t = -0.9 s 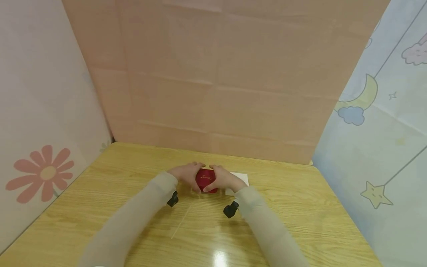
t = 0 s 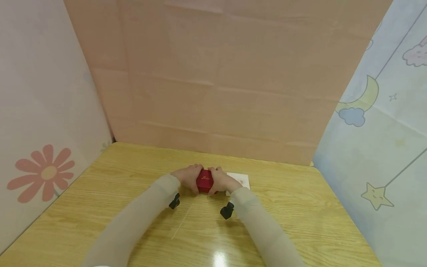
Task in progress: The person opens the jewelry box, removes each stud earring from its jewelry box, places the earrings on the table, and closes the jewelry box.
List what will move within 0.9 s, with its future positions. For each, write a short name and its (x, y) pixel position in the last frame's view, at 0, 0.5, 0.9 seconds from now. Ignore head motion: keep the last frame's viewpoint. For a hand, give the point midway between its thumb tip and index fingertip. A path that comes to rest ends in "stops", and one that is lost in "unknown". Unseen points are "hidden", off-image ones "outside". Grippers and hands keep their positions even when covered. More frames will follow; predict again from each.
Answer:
red jewelry box base with black insert: (205, 188) (210, 180) (217, 175)
red box lid with gold lettering: (205, 179) (210, 172) (219, 165)
left hand: (203, 185) (208, 176) (213, 168)
right hand: (209, 182) (215, 175) (224, 169)

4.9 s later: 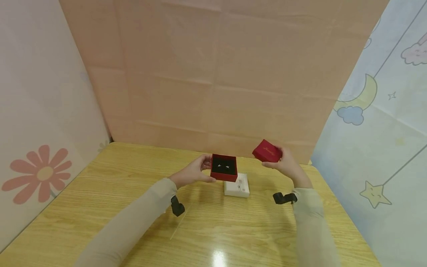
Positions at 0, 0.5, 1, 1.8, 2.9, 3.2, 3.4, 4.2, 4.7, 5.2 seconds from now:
red jewelry box base with black insert: (224, 168) (224, 169) (224, 168) (224, 168) (221, 171) (216, 181) (212, 185) (208, 192) stops
red box lid with gold lettering: (267, 152) (268, 172) (268, 177) (269, 179) stops
left hand: (219, 170) (219, 171) (219, 170) (219, 170) (216, 173) (211, 182) (208, 187) (202, 197) stops
right hand: (272, 156) (276, 176) (276, 183) (276, 178) (267, 167) stops

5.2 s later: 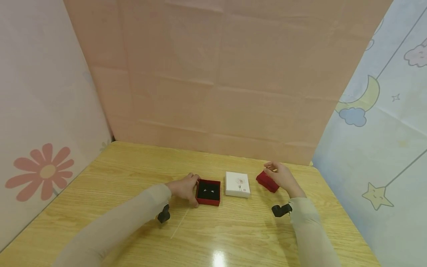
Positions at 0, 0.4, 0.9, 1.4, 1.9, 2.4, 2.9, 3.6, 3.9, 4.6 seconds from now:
right hand: (269, 169) (265, 168) (234, 174) (216, 188) (215, 192) stops

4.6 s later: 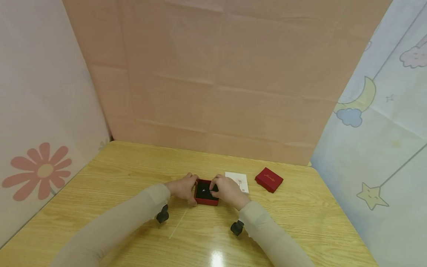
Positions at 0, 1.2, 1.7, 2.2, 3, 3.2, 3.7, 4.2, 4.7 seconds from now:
small stud earring: (210, 191) (212, 188) (217, 184) (224, 179) (226, 202) (225, 206) (224, 212) stops
right hand: (213, 195) (214, 191) (219, 185) (229, 183) (231, 207) (229, 211) (229, 215) stops

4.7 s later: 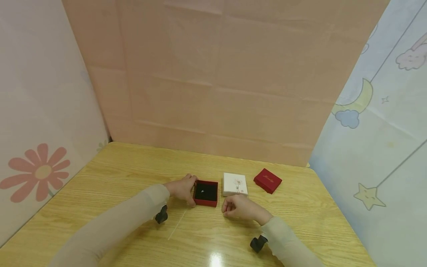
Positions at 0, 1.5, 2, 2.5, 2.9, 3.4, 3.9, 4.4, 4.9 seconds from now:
right hand: (227, 217) (227, 216) (226, 215) (226, 214) (225, 198) (213, 180) (203, 185) (202, 189) (203, 192)

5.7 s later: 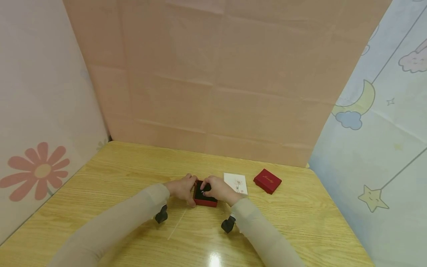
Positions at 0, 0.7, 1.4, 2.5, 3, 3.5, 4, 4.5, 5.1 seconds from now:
small stud earring: (202, 191) (202, 192) (202, 191) (206, 187) (222, 181) (232, 192) (231, 209) (229, 214) (228, 215)
right hand: (204, 195) (205, 196) (205, 196) (208, 190) (227, 184) (236, 195) (235, 212) (233, 218) (232, 219)

